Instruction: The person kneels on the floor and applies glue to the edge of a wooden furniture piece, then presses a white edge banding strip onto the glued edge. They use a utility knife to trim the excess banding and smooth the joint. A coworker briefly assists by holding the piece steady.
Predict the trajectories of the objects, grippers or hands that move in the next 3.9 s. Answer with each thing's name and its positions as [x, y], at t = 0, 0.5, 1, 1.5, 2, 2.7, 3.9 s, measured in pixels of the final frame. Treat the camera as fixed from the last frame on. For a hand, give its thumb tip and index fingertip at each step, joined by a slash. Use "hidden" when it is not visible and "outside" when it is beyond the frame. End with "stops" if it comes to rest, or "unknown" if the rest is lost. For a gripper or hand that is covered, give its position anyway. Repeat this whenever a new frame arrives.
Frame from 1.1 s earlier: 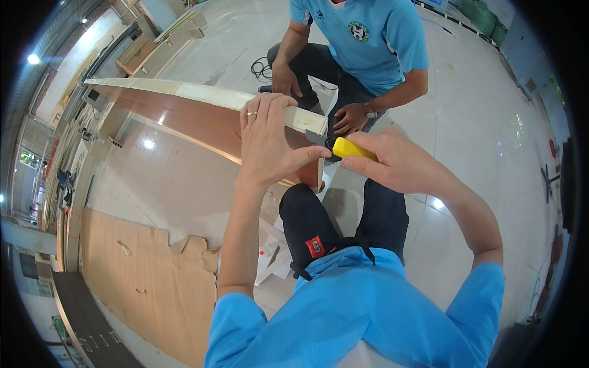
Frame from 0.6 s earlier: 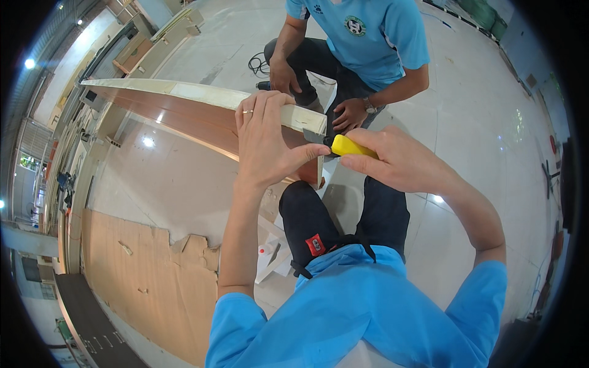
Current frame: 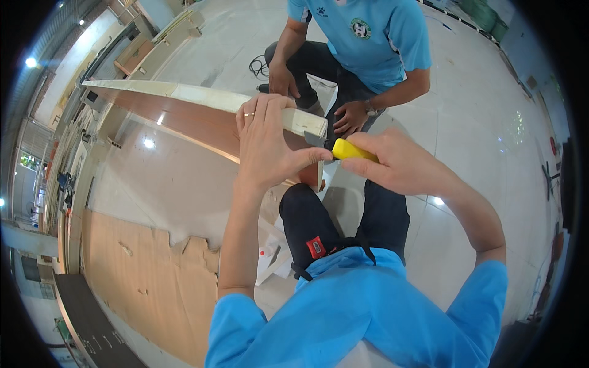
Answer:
yellow utility knife: [344, 149] [345, 142] [347, 138] [344, 150] [344, 151] [345, 150] [347, 126]
left hand: [333, 159]/[289, 106] [332, 152]/[289, 108] [331, 146]/[289, 108] [331, 162]/[287, 105] [331, 163]/[290, 107] [330, 159]/[290, 107] [332, 146]/[289, 107]
right hand: [347, 166]/[359, 163] [345, 159]/[356, 153] [347, 154]/[359, 150] [345, 165]/[358, 161] [343, 167]/[356, 163] [344, 165]/[358, 162] [348, 137]/[360, 137]

